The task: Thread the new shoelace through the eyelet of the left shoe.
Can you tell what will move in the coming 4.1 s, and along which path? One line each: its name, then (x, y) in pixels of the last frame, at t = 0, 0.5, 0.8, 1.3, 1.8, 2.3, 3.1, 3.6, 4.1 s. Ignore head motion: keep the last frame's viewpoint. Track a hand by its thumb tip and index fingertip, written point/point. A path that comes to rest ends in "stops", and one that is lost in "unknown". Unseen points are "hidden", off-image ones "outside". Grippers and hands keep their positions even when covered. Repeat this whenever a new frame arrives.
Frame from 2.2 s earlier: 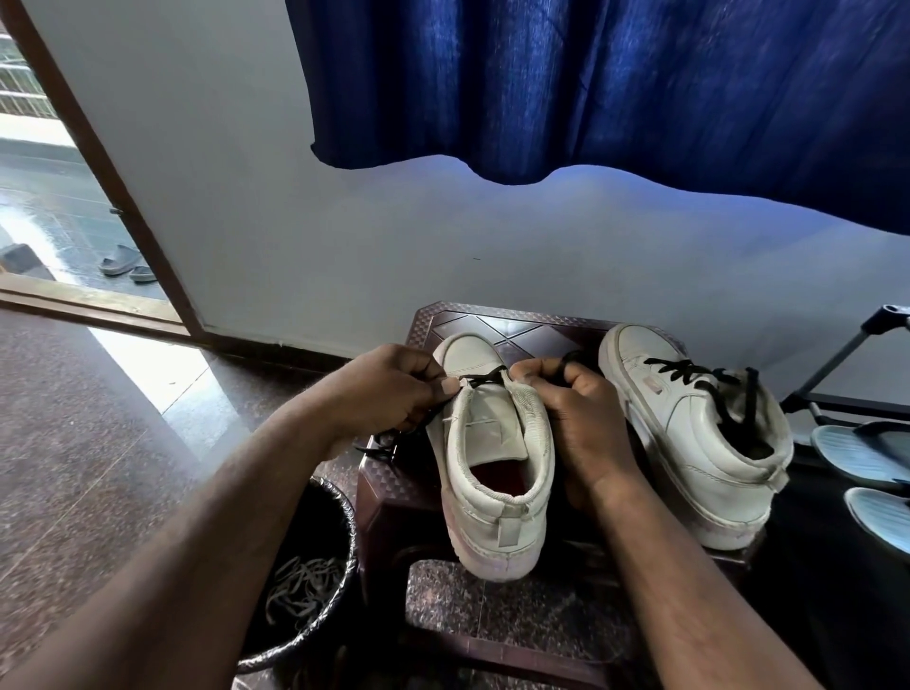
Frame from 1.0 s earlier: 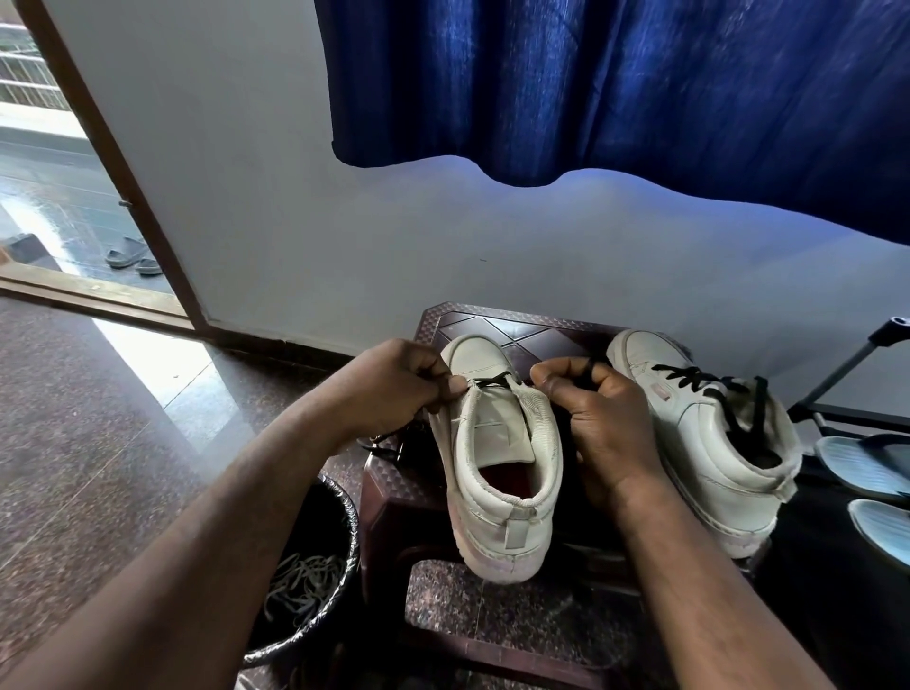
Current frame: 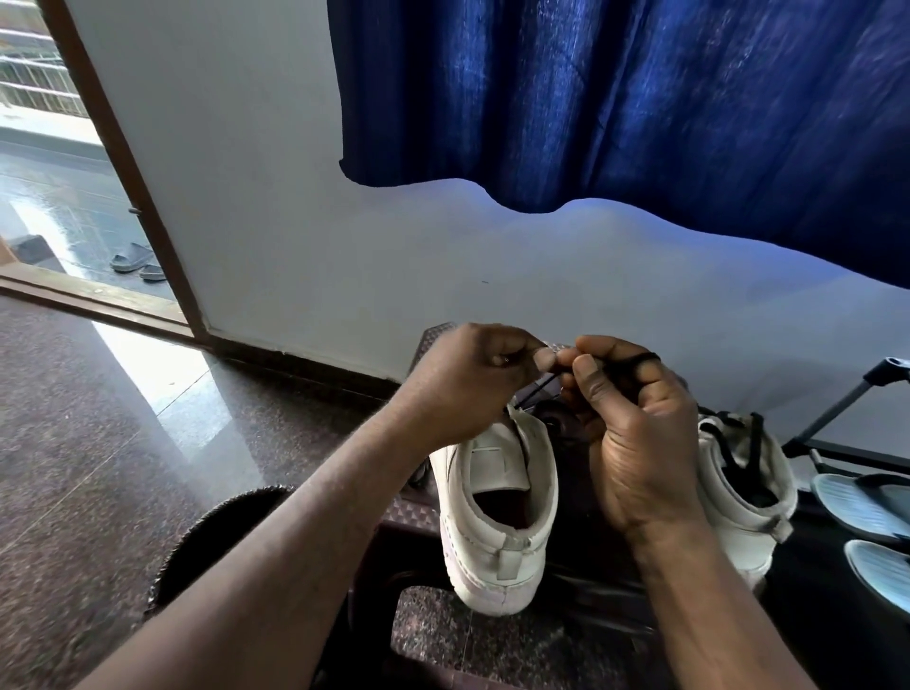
black shoelace: (535, 390) (555, 373) (555, 370) (538, 380) (523, 366) (529, 374) (546, 380) stops
left hand: (551, 357)/(555, 373) (545, 357)/(538, 379) (542, 365)/(530, 380) (532, 342)/(531, 344) (478, 349)/(473, 364) (484, 369)/(479, 383) (537, 384)/(532, 385) (514, 384)/(514, 390) (507, 378)/(515, 383)
right hand: (577, 365)/(585, 348) (596, 362)/(602, 342) (607, 363)/(612, 343) (575, 369)/(578, 350) (575, 363)/(577, 347) (587, 361)/(588, 345) (576, 362)/(582, 346) (593, 356)/(595, 347) (611, 354)/(607, 353)

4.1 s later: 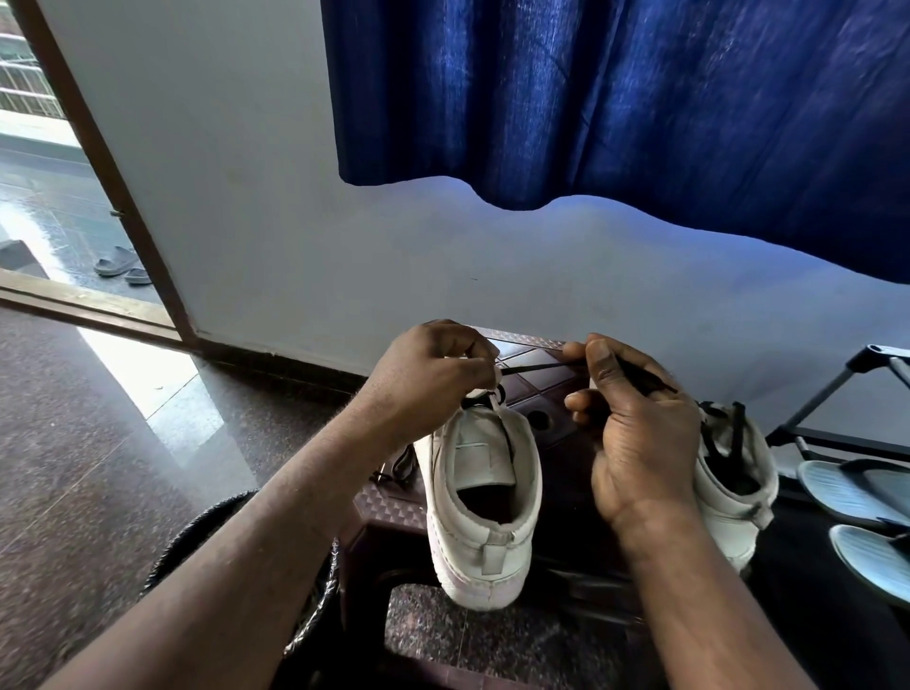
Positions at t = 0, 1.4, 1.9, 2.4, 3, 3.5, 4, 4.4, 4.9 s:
black shoelace: (526, 368) (531, 383) (523, 367) (476, 382) (469, 383) (460, 382) (460, 383) (443, 400) (463, 392)
left hand: (491, 373)/(499, 378) (503, 389)/(507, 400) (463, 374)/(459, 386) (494, 404)/(455, 408) (453, 411)/(441, 424) (462, 409)/(457, 416) (455, 398)/(453, 413) (355, 412)/(334, 427) (440, 407)/(449, 413)
right hand: (594, 347)/(590, 346) (560, 369)/(550, 366) (605, 353)/(600, 345) (497, 376)/(498, 372) (474, 404)/(483, 398) (462, 412)/(463, 406) (470, 412)/(474, 389) (493, 409)/(487, 392) (488, 403)/(481, 390)

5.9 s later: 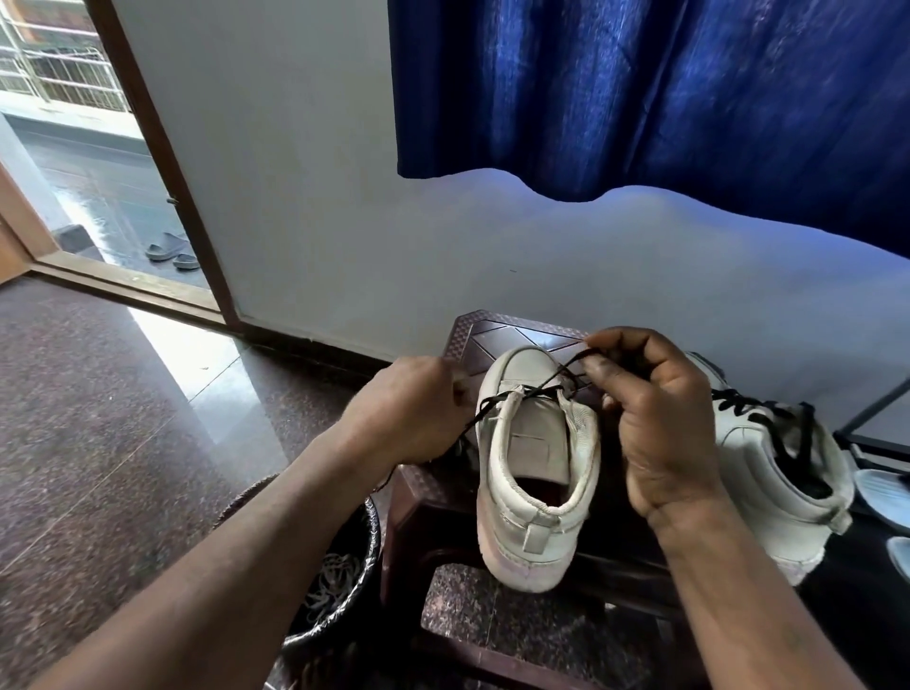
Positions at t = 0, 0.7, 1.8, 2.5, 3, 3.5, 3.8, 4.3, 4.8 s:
black shoelace: (535, 390) (540, 389) (527, 394) (529, 393) (522, 393) (525, 386) (555, 375) (586, 365) (552, 393)
left hand: (468, 403)/(459, 407) (493, 402)/(486, 403) (456, 421)/(461, 429) (500, 384)/(499, 390) (507, 347)/(500, 324) (552, 349)/(556, 329) (538, 365)/(519, 361) (551, 371)/(538, 394) (564, 369)/(556, 386)
right hand: (585, 363)/(593, 343) (592, 362)/(602, 338) (558, 395)/(556, 371) (564, 378)/(559, 370) (556, 378)/(554, 369) (531, 381)/(529, 378) (602, 359)/(603, 347) (665, 333)/(675, 330) (641, 362)/(653, 321)

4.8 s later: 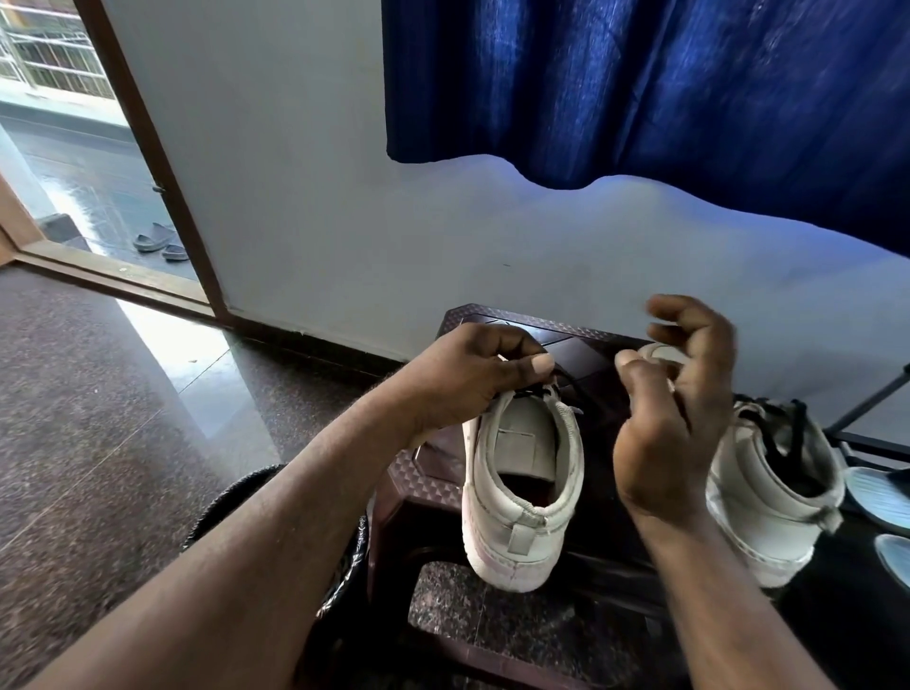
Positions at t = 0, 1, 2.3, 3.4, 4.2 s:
black shoelace: (540, 388) (545, 361) (523, 362) (522, 383) (544, 385)
left hand: (552, 363)/(544, 381) (453, 377)/(465, 380) (444, 351)/(444, 348) (472, 358)/(473, 361) (538, 376)/(532, 363)
right hand: (631, 357)/(644, 315) (702, 323)/(693, 330) (613, 349)/(602, 354) (567, 363)/(554, 372) (551, 399)/(560, 398)

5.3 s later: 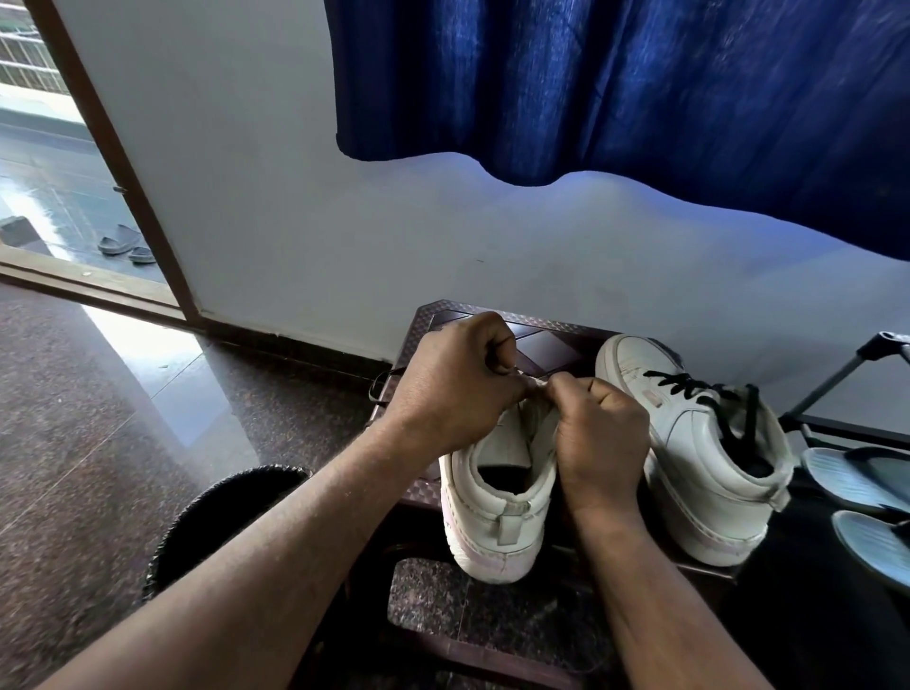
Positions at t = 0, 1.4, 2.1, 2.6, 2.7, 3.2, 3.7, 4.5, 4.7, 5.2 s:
white sneaker: (499, 458) (479, 450) stops
black shoelace: (518, 373) (541, 367) (525, 354) (518, 365) (518, 365) (496, 372) stops
left hand: (529, 383)/(499, 369) (500, 378)/(485, 367) (494, 377)/(487, 366) (495, 378)/(489, 366) (493, 377)/(489, 365) (491, 373)/(490, 359) stops
right hand: (552, 379)/(565, 425) (584, 342)/(579, 354) (504, 373)/(514, 365) (505, 375)/(513, 361) (506, 376)/(512, 363) (509, 382)/(509, 365) (507, 368)/(511, 349) (529, 371)/(531, 366) (509, 381)/(506, 371) (513, 382)/(508, 374)

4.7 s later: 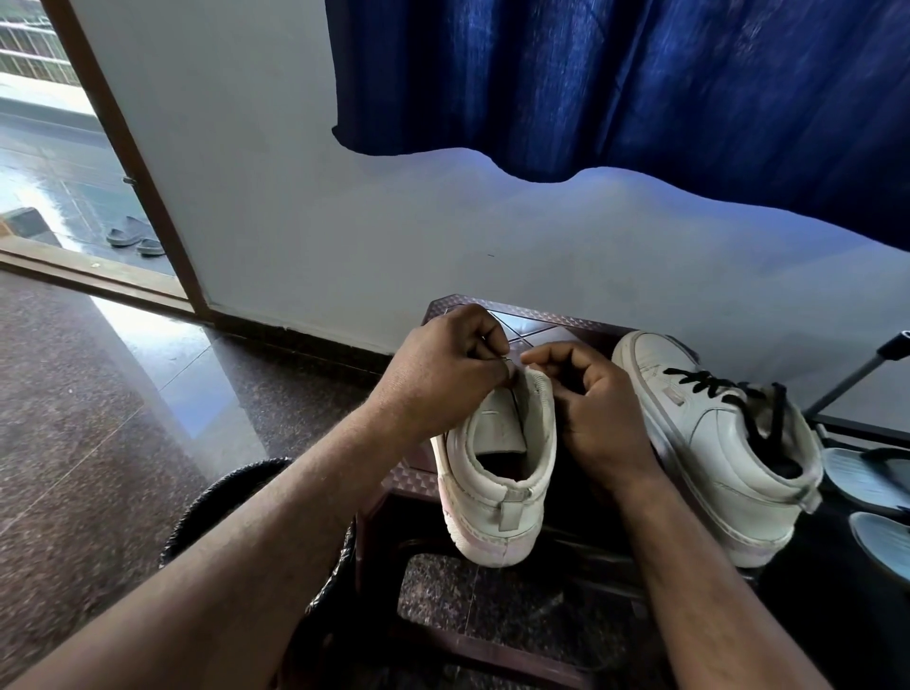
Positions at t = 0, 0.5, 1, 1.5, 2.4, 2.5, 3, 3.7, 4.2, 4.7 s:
black shoelace: (510, 371) (509, 370) (486, 370) (490, 368) (495, 368) (499, 370) (495, 369) (492, 370) (486, 370) (482, 369)
left hand: (511, 365)/(502, 355) (511, 366)/(502, 354) (449, 362)/(462, 339) (469, 363)/(472, 372) (484, 355)/(478, 375) (492, 361)/(484, 380) (487, 360)/(478, 381) (484, 367)/(479, 372) (471, 374)/(450, 387) (439, 375)/(436, 384)
right hand: (526, 376)/(524, 367) (530, 378)/(526, 369) (537, 366)/(528, 354) (518, 380)/(522, 377) (525, 376)/(523, 379) (527, 375)/(528, 380) (520, 377)/(520, 376) (532, 389)/(529, 388) (529, 390)/(529, 383) (538, 389)/(535, 382)

